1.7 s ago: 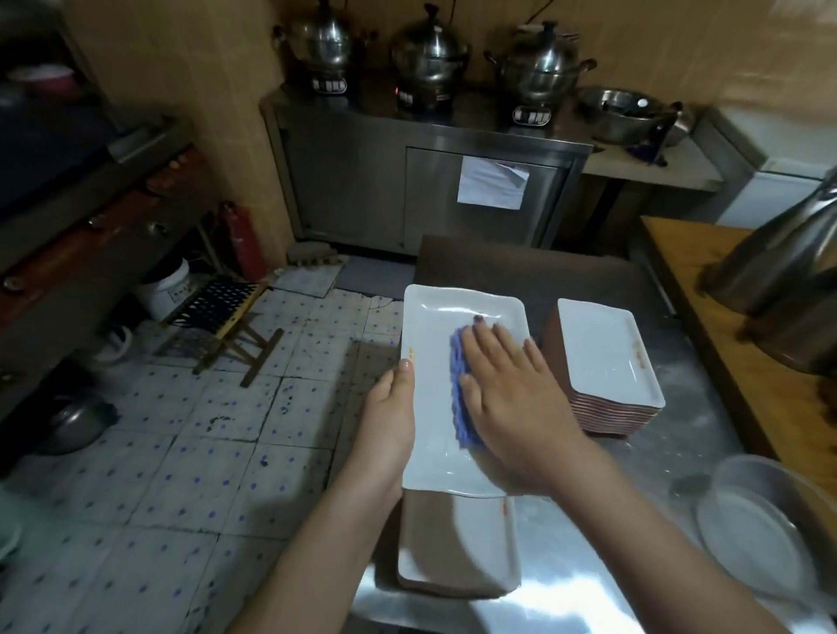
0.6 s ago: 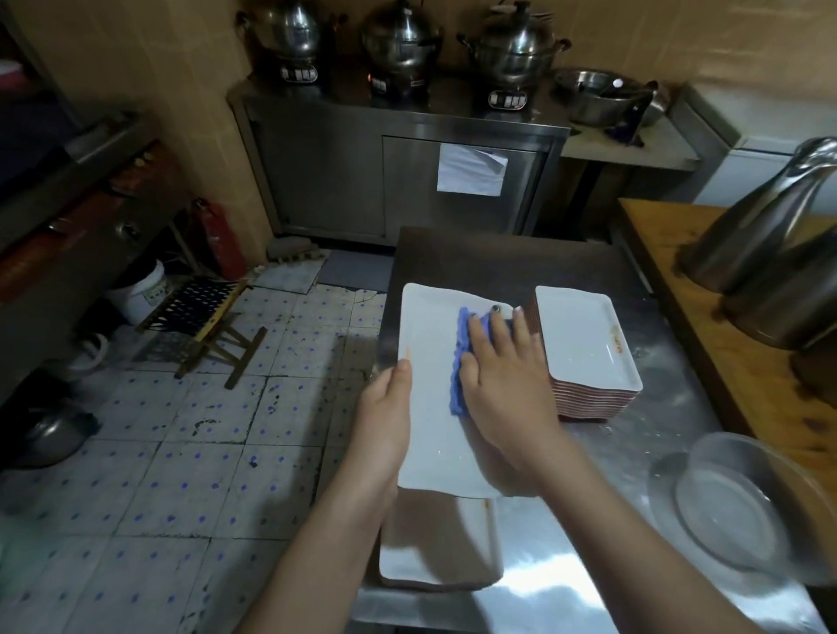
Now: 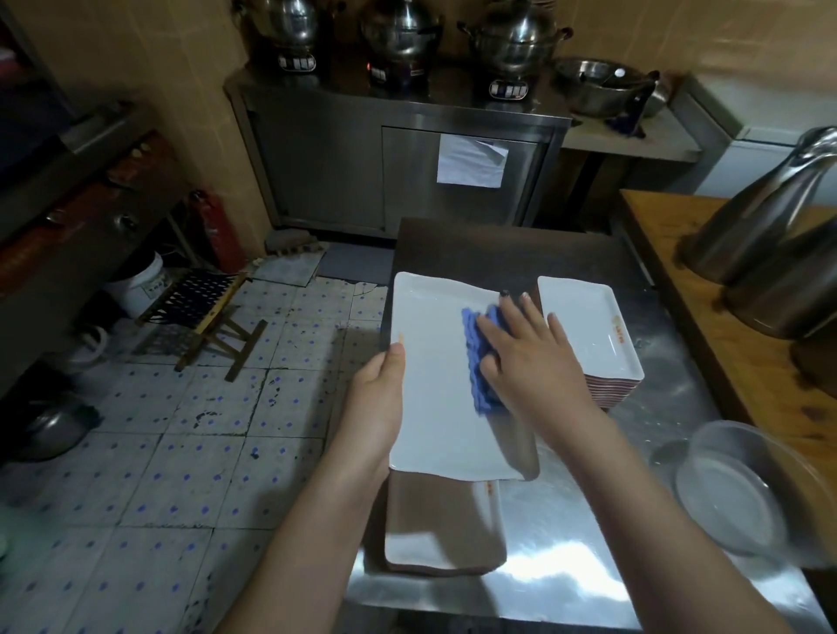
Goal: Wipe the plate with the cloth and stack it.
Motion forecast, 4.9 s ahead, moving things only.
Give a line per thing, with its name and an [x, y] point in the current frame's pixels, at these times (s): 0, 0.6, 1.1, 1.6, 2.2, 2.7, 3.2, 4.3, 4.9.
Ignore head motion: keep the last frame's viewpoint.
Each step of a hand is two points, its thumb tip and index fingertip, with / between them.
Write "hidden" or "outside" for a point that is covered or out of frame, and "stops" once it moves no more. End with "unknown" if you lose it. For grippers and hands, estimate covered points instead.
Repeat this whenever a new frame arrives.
blue cloth: [484, 358] [469, 360] [472, 374] [480, 384] [528, 457] [537, 474] [540, 465] [488, 354] [521, 348]
white rectangular plate: [458, 376] [459, 403] [444, 397] [448, 420] [442, 476] [445, 476] [443, 473] [446, 511] [446, 511]
white rectangular plate: hidden [451, 317] [451, 317] [451, 317] [451, 317] [451, 317] [451, 317] [449, 329] [430, 309]
left hand: [397, 339]/[426, 358] [408, 354]/[434, 374] [392, 353]/[418, 372] [391, 377]/[414, 391] [390, 437]/[415, 452] [395, 455]/[400, 479] [402, 456]/[391, 458] [427, 330]/[411, 328] [397, 296]/[397, 301]
right hand: [486, 341]/[479, 302] [463, 352]/[475, 322] [457, 376]/[489, 350] [475, 381]/[496, 342] [530, 430]/[542, 414] [528, 451]/[522, 446] [536, 438]/[530, 434] [485, 336]/[489, 340] [522, 330]/[521, 332]

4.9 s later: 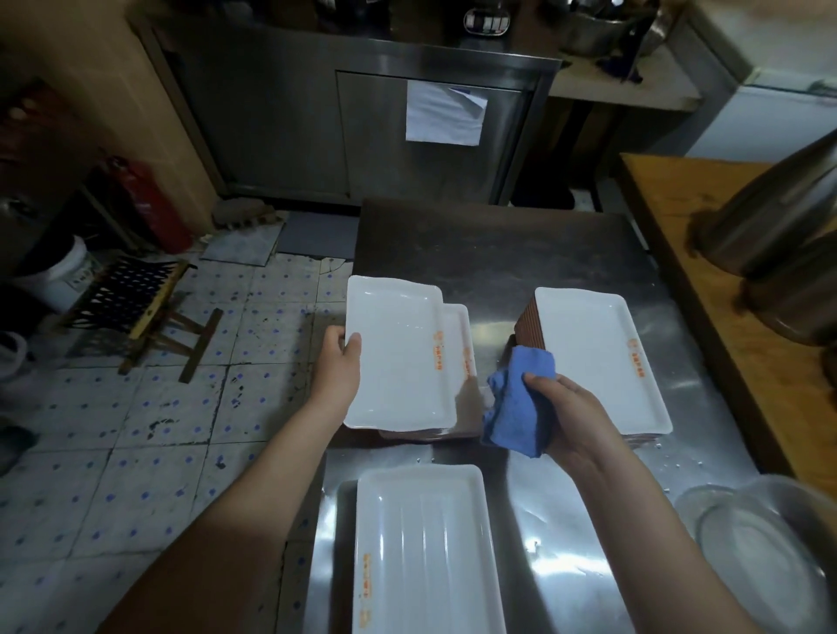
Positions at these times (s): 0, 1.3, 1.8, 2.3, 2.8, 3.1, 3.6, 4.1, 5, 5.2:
blue cloth: [519, 403] outside [437, 580] [447, 546] [450, 494] [394, 548] [489, 414] [379, 525] [455, 478] [384, 527]
white rectangular plate: [399, 353] [644, 621] [533, 585] [414, 552] [429, 546] [465, 530] [470, 550] [459, 522] [435, 544] [449, 550]
left hand: [354, 329]/[355, 336] [515, 560]/[545, 518] [401, 517]/[440, 485] [310, 482]/[363, 517] [333, 466]/[380, 512] [354, 449]/[402, 488] [364, 458]/[408, 513] [329, 446]/[396, 475] [335, 466]/[386, 501] [335, 472]/[390, 495]
right hand: [521, 378]/[519, 380] [548, 593]/[515, 493] [448, 573]/[421, 460] [458, 559]/[449, 459] [448, 496]/[460, 413] [383, 576]/[380, 467] [489, 419]/[497, 346] [382, 557]/[366, 449] [456, 510]/[449, 426] [367, 582]/[354, 485]

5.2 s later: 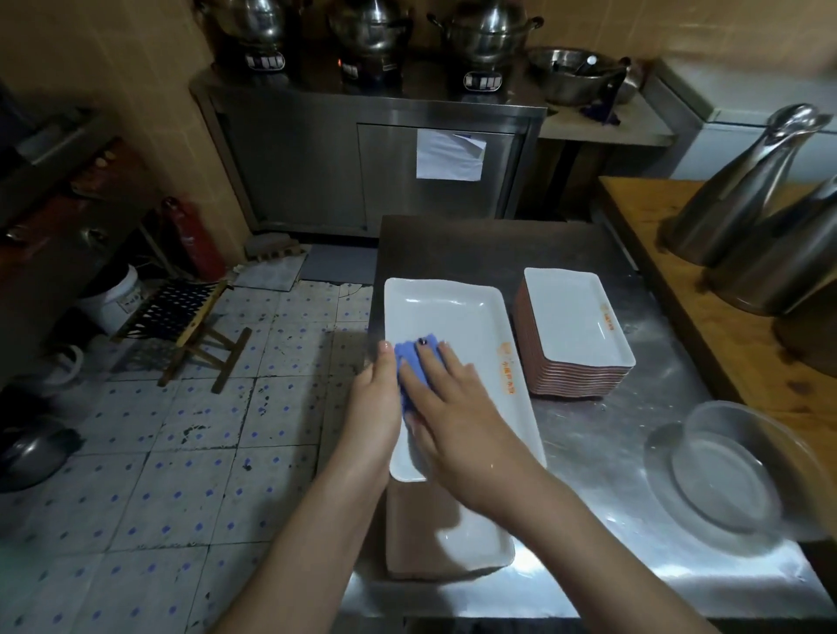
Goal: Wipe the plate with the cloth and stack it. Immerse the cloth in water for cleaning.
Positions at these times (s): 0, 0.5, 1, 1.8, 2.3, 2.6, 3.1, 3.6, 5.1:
blue cloth: [415, 370] [454, 404] [519, 446] [560, 445] [531, 453] [525, 458] [527, 431] [657, 433] [768, 495]
white rectangular plate: [456, 376] [464, 397] [525, 462] [478, 507] [455, 490] [452, 482] [462, 455] stops
left hand: [383, 334]/[418, 349] [393, 343]/[428, 366] [430, 388]/[467, 414] [405, 452]/[430, 465] [394, 456]/[396, 491] [394, 459]/[392, 480] [408, 440]/[380, 421] [493, 364]/[480, 345] [717, 308]/[682, 287]
right hand: [404, 403]/[395, 345] [457, 415]/[452, 365] [516, 424]/[516, 394] [541, 424]/[553, 408] [525, 425]/[528, 414] [511, 433]/[518, 436] [528, 418]/[522, 415] [651, 402]/[644, 399] [752, 419]/[772, 431]

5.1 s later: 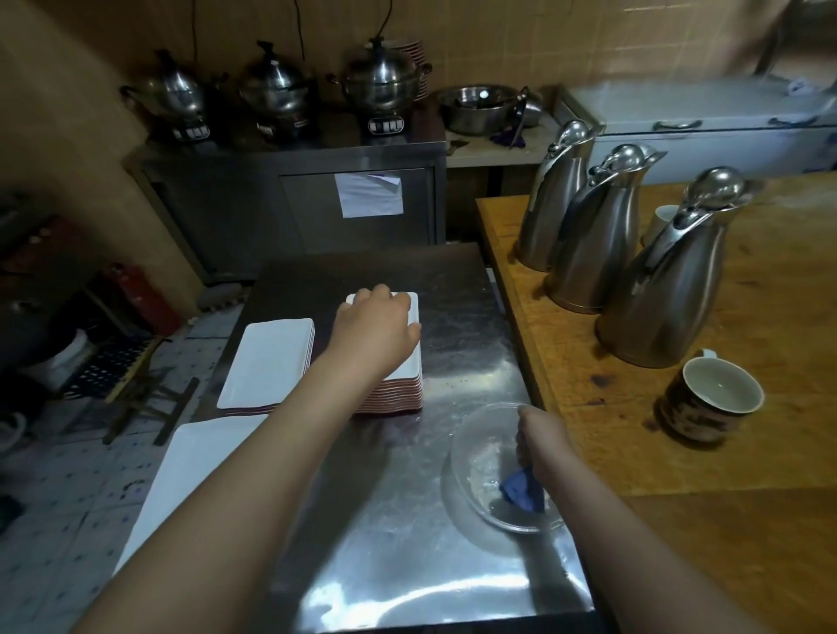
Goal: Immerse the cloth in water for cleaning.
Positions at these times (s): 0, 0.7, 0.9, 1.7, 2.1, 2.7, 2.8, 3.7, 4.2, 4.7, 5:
blue cloth: [522, 489] [520, 433] [520, 435] [521, 406] [513, 422] [514, 436] [516, 438] [512, 449] [536, 414] [547, 373] [534, 428]
left hand: [414, 315]/[399, 299] [411, 292]/[396, 283] [411, 298]/[397, 290] [423, 272]/[404, 260] [432, 265]/[412, 252] [434, 294]/[416, 280] [434, 296]/[417, 280] [426, 288]/[408, 274] [428, 290]/[412, 277] [422, 299]/[405, 286] [412, 305]/[397, 290]
right hand: [519, 415]/[521, 425] [526, 396]/[509, 399] [496, 432]/[492, 431] [507, 390]/[506, 436] [507, 436]/[502, 449] [512, 375]/[511, 422] [508, 378]/[512, 426] [504, 420]/[508, 440] [518, 395]/[509, 393] [533, 342]/[514, 353] [511, 414]/[519, 421]

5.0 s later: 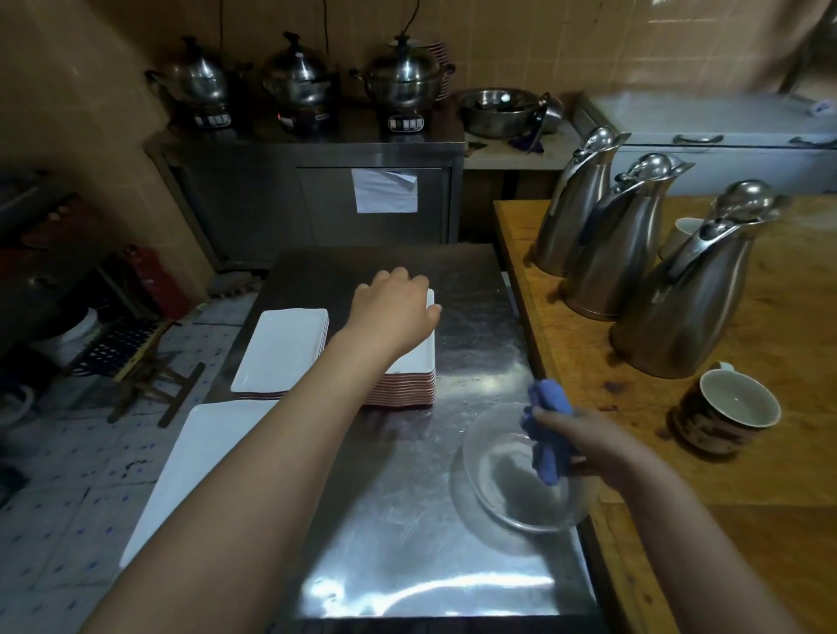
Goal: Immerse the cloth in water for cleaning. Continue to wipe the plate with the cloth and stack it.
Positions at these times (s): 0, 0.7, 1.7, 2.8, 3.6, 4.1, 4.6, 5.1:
blue cloth: [549, 429] [529, 430] [292, 334] [314, 355] [250, 315] [182, 364] [222, 312] [202, 306]
white rectangular plate: [281, 349] [281, 349] [281, 349] [281, 349] [239, 318] [195, 345] [175, 358] [176, 367]
left hand: [435, 300]/[420, 284] [427, 301]/[413, 288] [202, 278]/[205, 267] [259, 350]/[252, 351] [213, 306]/[211, 307] [160, 323]/[178, 325] [133, 331]/[150, 340] [127, 343]/[146, 352]
right hand: [527, 414]/[534, 421] [520, 411]/[513, 408] [290, 310]/[292, 322] [314, 339]/[312, 344] [240, 295]/[247, 298] [181, 339]/[201, 329] [216, 313]/[228, 279] [195, 314]/[207, 280]

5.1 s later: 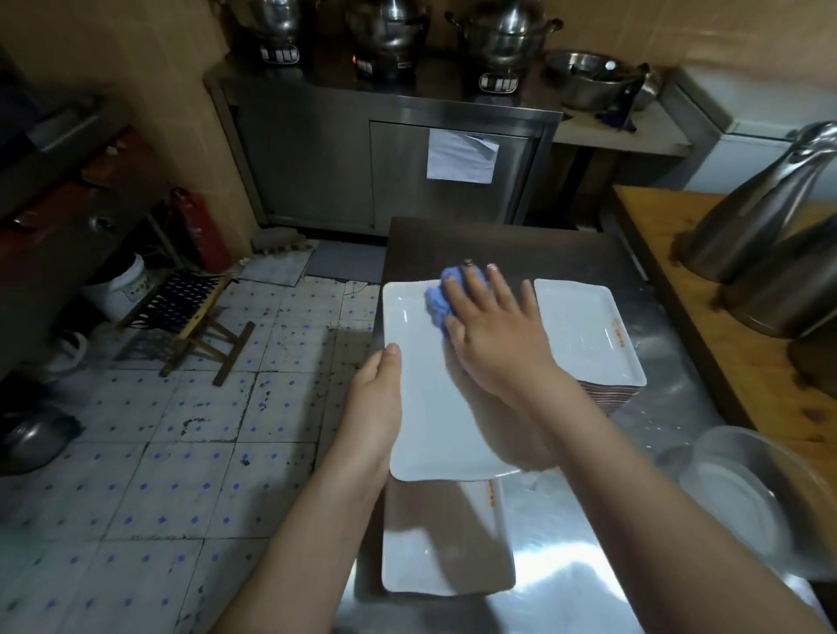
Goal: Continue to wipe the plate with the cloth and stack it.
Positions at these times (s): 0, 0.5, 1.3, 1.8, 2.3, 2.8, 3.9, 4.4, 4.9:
blue cloth: [450, 301] [414, 385] [454, 322] [463, 344] [480, 376] [521, 446] [491, 403] [484, 354] [499, 360]
white rectangular plate: [462, 378] [436, 362] [435, 365] [429, 375] [433, 402] [430, 471] [442, 496] stops
white rectangular plate: hidden hidden hidden hidden hidden [443, 340] [443, 340] [443, 340] [419, 331]
left hand: [394, 342]/[422, 356] [364, 322]/[391, 327] [365, 322]/[394, 338] [362, 331]/[391, 349] [374, 360]/[402, 374] [380, 441]/[409, 460] [398, 393]/[386, 386] [420, 342]/[402, 343] [388, 321]/[386, 334]
right hand: [452, 311]/[449, 269] [418, 411]/[407, 349] [465, 315]/[463, 275] [459, 347]/[464, 308] [476, 380]/[481, 340] [524, 418]/[540, 389] [489, 380]/[502, 366] [482, 336]/[494, 329] [500, 338]/[509, 333]

